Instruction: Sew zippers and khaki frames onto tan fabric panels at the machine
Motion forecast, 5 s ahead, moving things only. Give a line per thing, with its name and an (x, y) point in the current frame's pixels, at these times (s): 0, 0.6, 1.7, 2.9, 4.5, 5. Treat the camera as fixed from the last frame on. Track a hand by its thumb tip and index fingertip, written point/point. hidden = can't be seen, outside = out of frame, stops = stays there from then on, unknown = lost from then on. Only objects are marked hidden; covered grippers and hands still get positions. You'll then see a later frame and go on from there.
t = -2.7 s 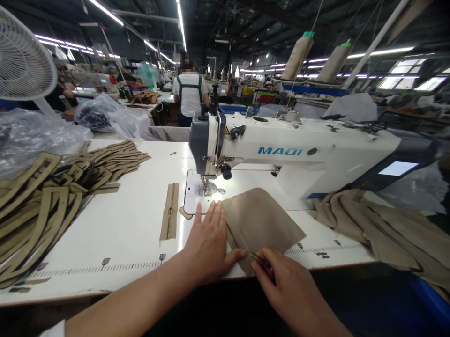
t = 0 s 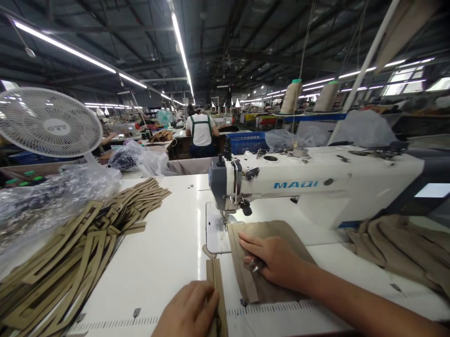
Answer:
khaki zipper: (216, 295) (240, 272) stops
metal thread snips: (253, 265) (256, 276) hidden hidden hidden hidden
left hand: (206, 315)/(225, 293) (238, 260)/(242, 254) (245, 300)/(243, 251) (250, 316)/(242, 248) (66, 304)/(73, 307) (82, 282)/(76, 296)
right hand: (251, 256)/(238, 244) (251, 264)/(233, 249) (247, 281)/(236, 249) (244, 290)/(234, 247) (247, 278)/(238, 249) (247, 279)/(235, 250)

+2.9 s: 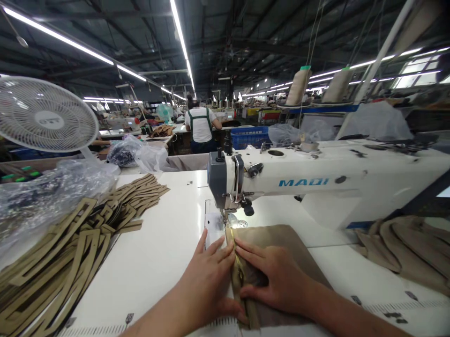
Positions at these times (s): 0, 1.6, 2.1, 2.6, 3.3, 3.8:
tan fabric panel: (276, 271) (269, 260) (272, 259) (278, 272) (275, 268) (277, 267)
khaki rectangular fabric frame: hidden hidden hidden (199, 303) (202, 321) (198, 319)
left hand: (250, 325)/(242, 250) (53, 309)/(62, 311) (71, 285)/(65, 300) (186, 293)/(193, 293) outside/(205, 310) (183, 314)/(203, 289)
right hand: (243, 294)/(233, 248) (247, 280)/(238, 250) (247, 281)/(235, 251) (243, 290)/(234, 249) stops

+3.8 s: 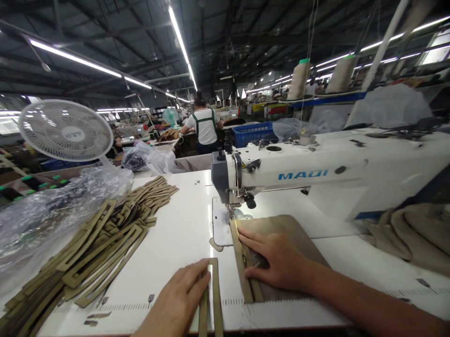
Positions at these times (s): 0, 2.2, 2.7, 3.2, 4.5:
tan fabric panel: (281, 256) hidden hidden (284, 244) (274, 231)
khaki zipper: (243, 258) hidden hidden (240, 246) (244, 243)
khaki rectangular fabric frame: (210, 300) hidden hidden (239, 245) (245, 240)

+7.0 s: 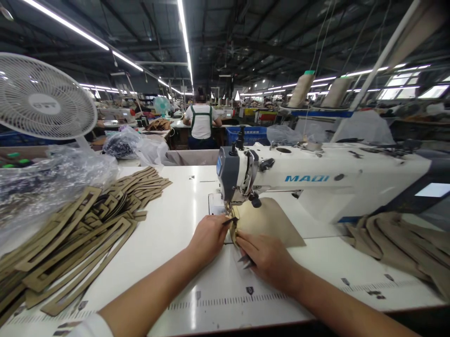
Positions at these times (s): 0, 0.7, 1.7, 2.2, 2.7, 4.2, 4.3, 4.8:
tan fabric panel: (265, 225) (268, 222) (263, 214) stops
khaki zipper: (233, 227) (236, 224) (234, 216) (238, 214) (238, 217) (237, 221) stops
khaki rectangular fabric frame: (233, 223) (237, 219) (235, 213) (238, 211) (239, 215) (238, 219) stops
metal thread snips: (246, 261) (243, 265) hidden hidden hidden (260, 246) (257, 246) (254, 246)
left hand: (229, 225)/(234, 227) (229, 234)/(236, 236) (231, 233)/(239, 224) (233, 232)/(240, 224) (234, 233)/(239, 224) (234, 237)/(239, 238) (234, 238)/(239, 238) (234, 239)/(242, 235)
right hand: (248, 248)/(236, 240) (244, 245)/(235, 248) (243, 214)/(245, 219) (240, 213)/(243, 217) unknown

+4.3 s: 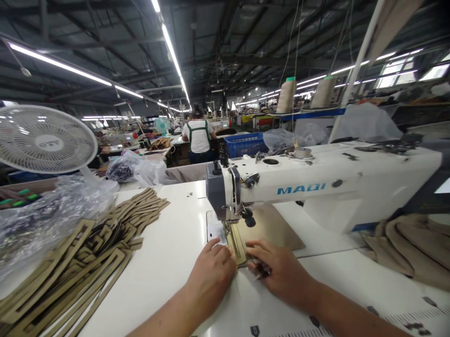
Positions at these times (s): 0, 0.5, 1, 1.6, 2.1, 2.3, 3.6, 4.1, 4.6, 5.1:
tan fabric panel: (266, 230) (263, 230) (265, 231) (264, 230) (263, 231) (263, 230) (262, 225) (259, 219) stops
khaki zipper: (236, 242) (234, 242) (233, 242) (233, 242) (234, 240) (234, 240) (234, 235) (230, 232) (230, 232) hidden
khaki rectangular fabric frame: (236, 241) (235, 240) (234, 240) (234, 240) (234, 238) (234, 238) (235, 233) (231, 231) stops
metal thread snips: (260, 271) (257, 272) (248, 276) (252, 275) (254, 281) (253, 280) (244, 262) (242, 247) (240, 246) (239, 241)
left hand: (233, 264)/(239, 263) (234, 265)/(242, 259) (232, 265)/(239, 265) (230, 266)/(238, 266) (228, 262)/(236, 261) (229, 264)/(237, 261) (231, 253)/(235, 259) (229, 240)/(230, 245) (228, 237)/(229, 242) (226, 235)/(229, 240)
right hand: (253, 260)/(245, 255) (253, 261)/(244, 258) (249, 266)/(237, 264) (249, 262)/(241, 260) (248, 268)/(241, 263) (248, 268)/(243, 266) (245, 254)/(238, 255) (246, 243)/(231, 239) (244, 240)/(229, 236) (245, 240)/(230, 235)

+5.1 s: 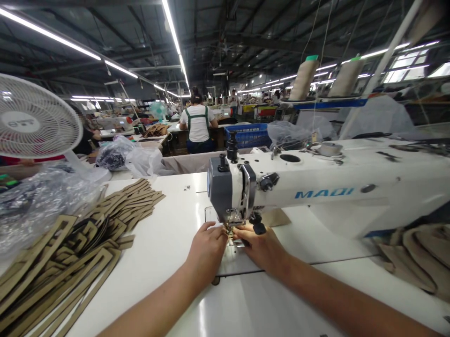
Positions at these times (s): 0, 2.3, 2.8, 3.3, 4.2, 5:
tan fabric panel: (264, 219) hidden (267, 254) (276, 312) (276, 305) (273, 299)
khaki zipper: hidden hidden (260, 235) (256, 270) hidden hidden
khaki rectangular fabric frame: (230, 231) hidden (260, 235) (256, 270) hidden hidden
metal thread snips: (240, 243) hidden hidden (270, 297) hidden hidden
right hand: (246, 242)/(231, 236) outside outside (273, 279)/(261, 273) (258, 274)/(262, 264) (263, 272)/(259, 259)

